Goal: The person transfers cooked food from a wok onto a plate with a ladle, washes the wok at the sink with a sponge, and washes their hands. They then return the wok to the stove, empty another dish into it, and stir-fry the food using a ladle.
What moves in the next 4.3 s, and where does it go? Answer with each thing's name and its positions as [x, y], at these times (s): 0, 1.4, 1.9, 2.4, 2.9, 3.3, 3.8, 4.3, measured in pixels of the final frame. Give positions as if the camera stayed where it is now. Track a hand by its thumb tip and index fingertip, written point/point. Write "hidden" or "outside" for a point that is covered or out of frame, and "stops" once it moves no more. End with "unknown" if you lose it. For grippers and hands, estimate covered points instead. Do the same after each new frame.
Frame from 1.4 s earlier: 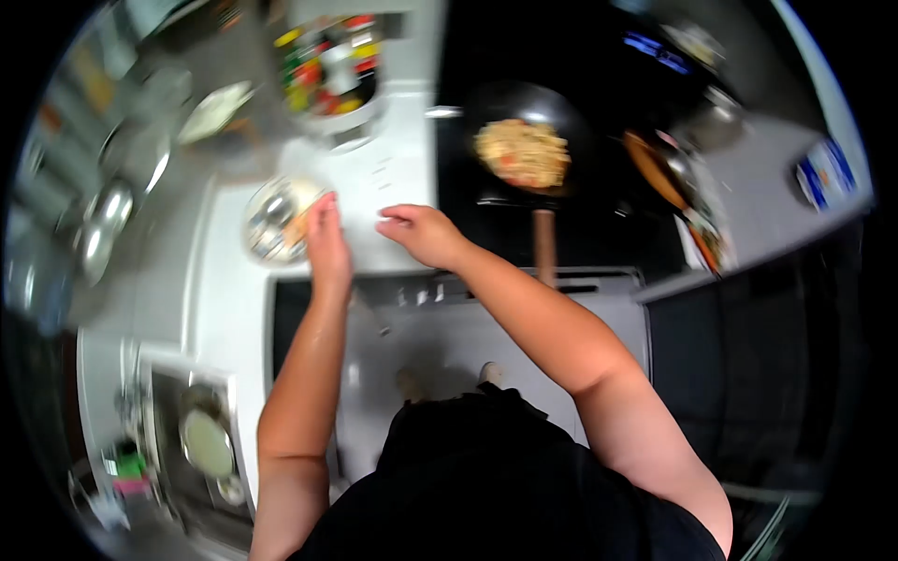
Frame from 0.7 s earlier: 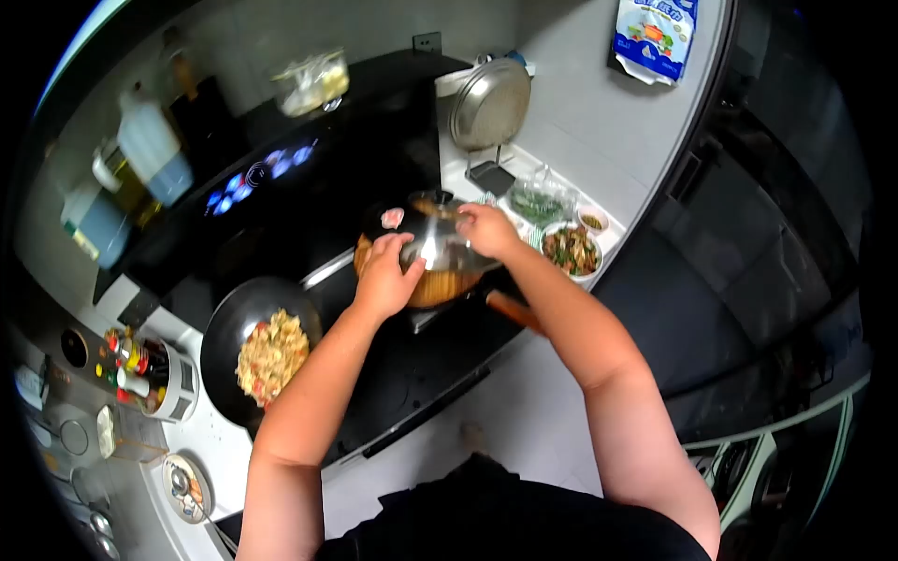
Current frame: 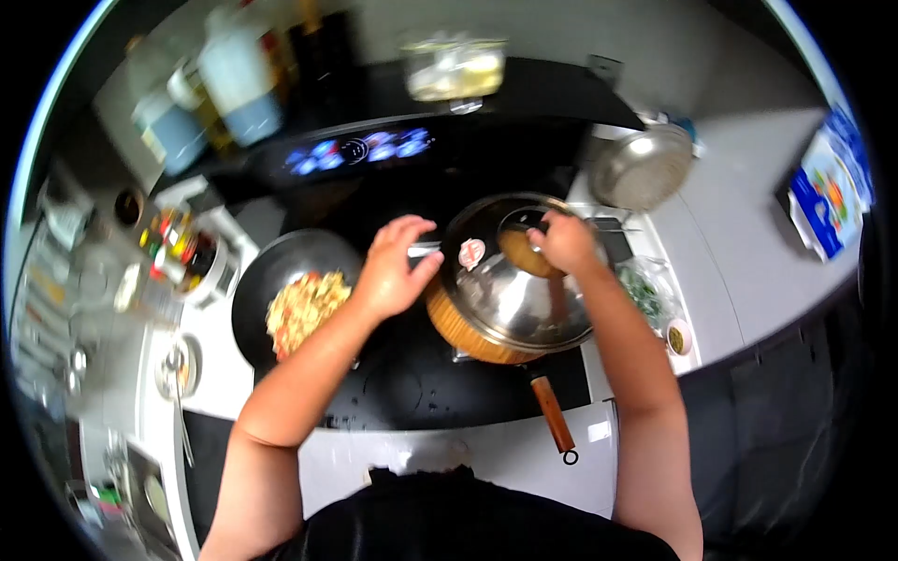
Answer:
domed steel wok lid: [516, 271] [279, 316] [266, 298] [266, 298] hidden hidden hidden hidden
left hand: [437, 260]/[429, 227] [181, 419]/[173, 409] outside outside [130, 528]/[130, 532] [126, 516]/[122, 519] [131, 514]/[132, 514] [120, 507]/[119, 499]
right hand: [532, 233]/[548, 223] [206, 354]/[198, 328] [163, 529]/[157, 527] [150, 541]/[139, 532] [130, 502]/[125, 495] [132, 498]/[132, 495] [126, 499]/[131, 503] [122, 518]/[122, 516]

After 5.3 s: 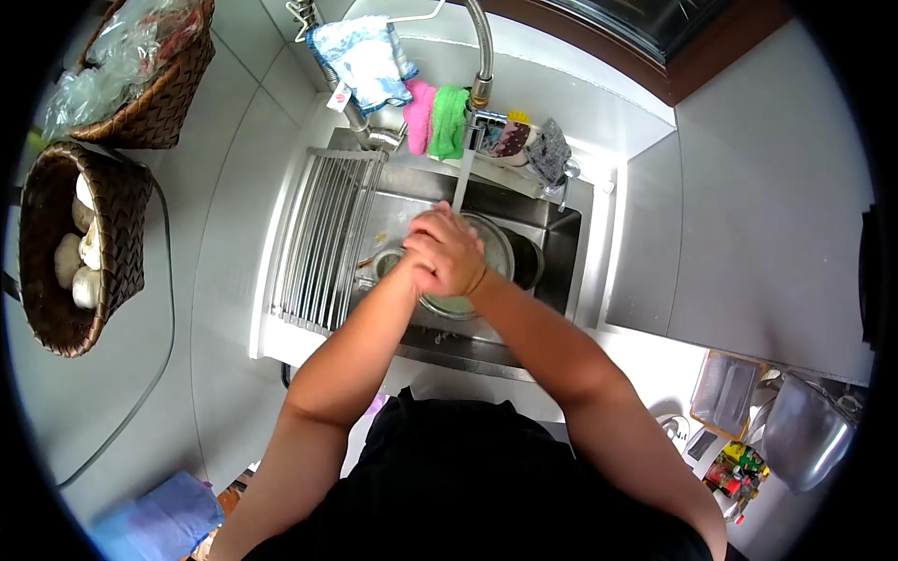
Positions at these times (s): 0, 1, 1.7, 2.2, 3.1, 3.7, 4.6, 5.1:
left hand: [423, 201]/[440, 197] [405, 207]/[383, 220] [407, 164]/[404, 141] [398, 241]/[395, 215] [514, 352]/[510, 338] [633, 547]/[645, 546] outside outside
right hand: [416, 265]/[415, 242] [442, 232]/[441, 246] [519, 198]/[510, 174] [507, 238]/[500, 201] [523, 407]/[538, 398] outside outside outside

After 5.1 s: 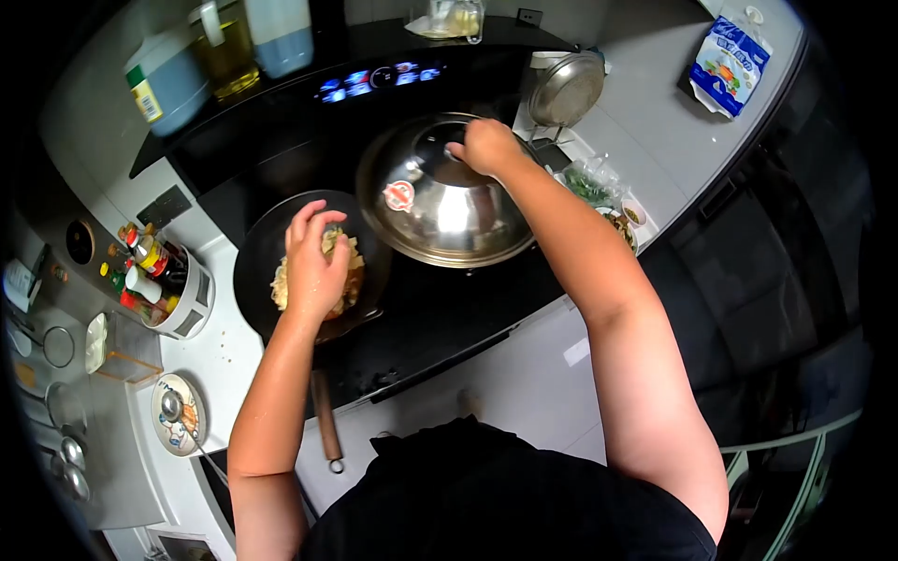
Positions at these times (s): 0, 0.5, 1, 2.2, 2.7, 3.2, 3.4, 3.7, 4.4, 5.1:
domed steel wok lid: [452, 191] [495, 198] stops
long steel ladle: [196, 443] [196, 443] [196, 443] [204, 451] [236, 300] [379, 319] [372, 261] [374, 286] [365, 279] [344, 267]
left hand: [342, 239]/[339, 219] [440, 234]/[436, 217] [432, 235]/[427, 218] [207, 517]/[200, 511] [242, 442]/[239, 431] [343, 391]/[340, 394] [340, 391]/[335, 392] [337, 392]/[332, 392] stops
right hand: [450, 153]/[473, 143] [498, 166]/[513, 163] [489, 170]/[491, 146] [217, 484]/[223, 484] [313, 386]/[306, 357] [462, 343]/[448, 322] [452, 304]/[440, 283] [456, 311]/[436, 294] [432, 321]/[424, 300] [416, 292]/[397, 275]

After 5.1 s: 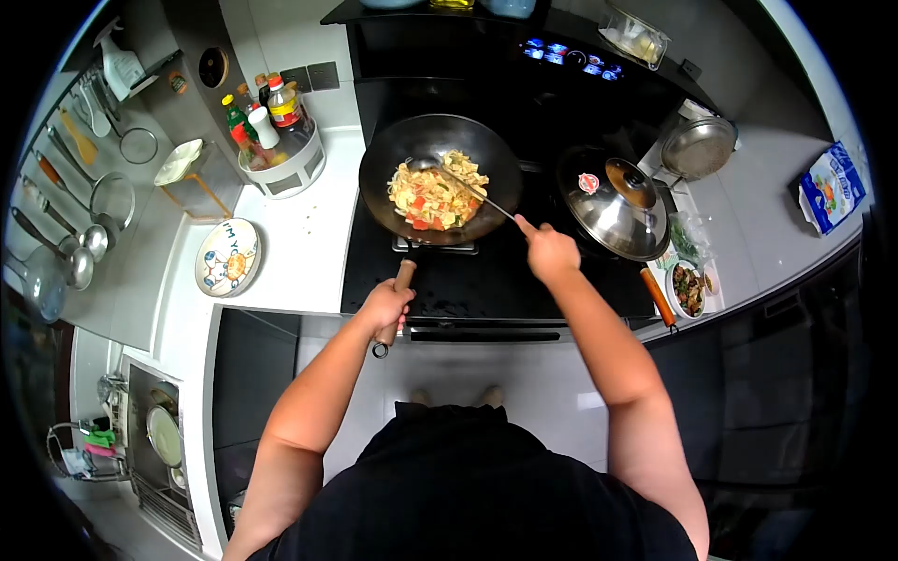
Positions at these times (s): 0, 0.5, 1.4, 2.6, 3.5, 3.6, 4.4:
long steel ladle: [474, 194] [491, 201] [482, 246] [497, 227] [480, 214] [493, 213] [504, 238]
tomato and egg stir-fry: [436, 192] [438, 186] [438, 191] [433, 210] [439, 195] [440, 198] [430, 204]
right hand: [533, 239]/[523, 218] [542, 260]/[537, 238] [548, 298]/[540, 279] [578, 274]/[570, 254] [557, 258]/[542, 234] [568, 267]/[557, 242] [568, 293]/[563, 271]

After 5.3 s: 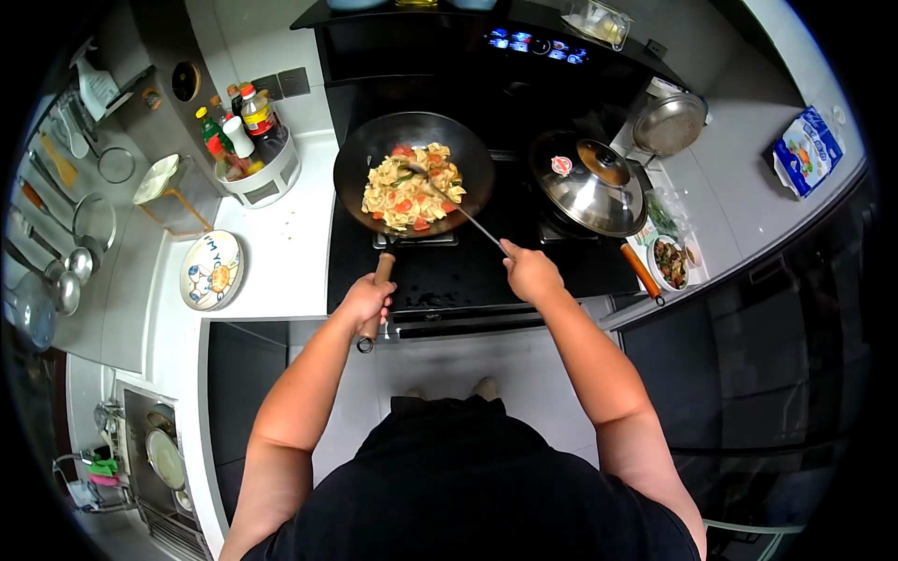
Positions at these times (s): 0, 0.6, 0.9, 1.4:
long steel ladle: [460, 210] [434, 179] [470, 216] [468, 200]
right hand: [509, 261]/[504, 244] [500, 235]/[490, 213] [557, 249]/[537, 229] [532, 252]/[526, 232]

